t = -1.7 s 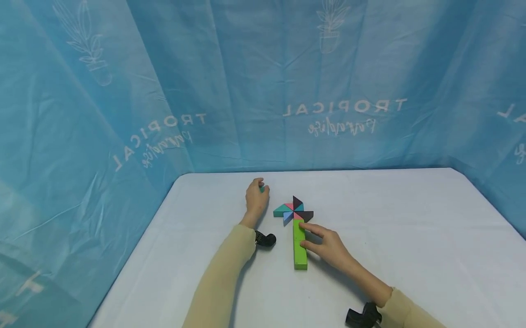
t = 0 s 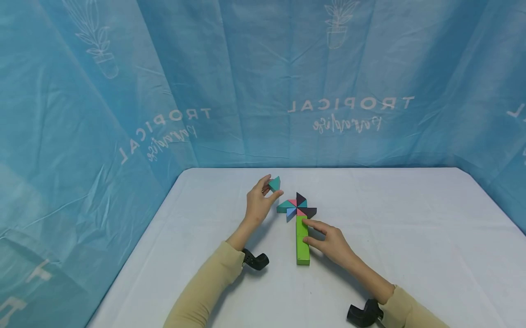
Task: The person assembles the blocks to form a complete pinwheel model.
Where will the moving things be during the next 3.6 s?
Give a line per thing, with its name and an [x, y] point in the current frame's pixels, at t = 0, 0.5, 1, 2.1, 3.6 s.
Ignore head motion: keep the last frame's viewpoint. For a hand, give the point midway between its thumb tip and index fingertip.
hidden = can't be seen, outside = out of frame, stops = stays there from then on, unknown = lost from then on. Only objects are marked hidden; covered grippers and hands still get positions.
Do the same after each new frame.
teal triangular block: [275, 184] [291, 198] [288, 211] [289, 226] [291, 218]
left hand: [271, 183] [287, 198] [285, 213] [284, 224] [286, 219]

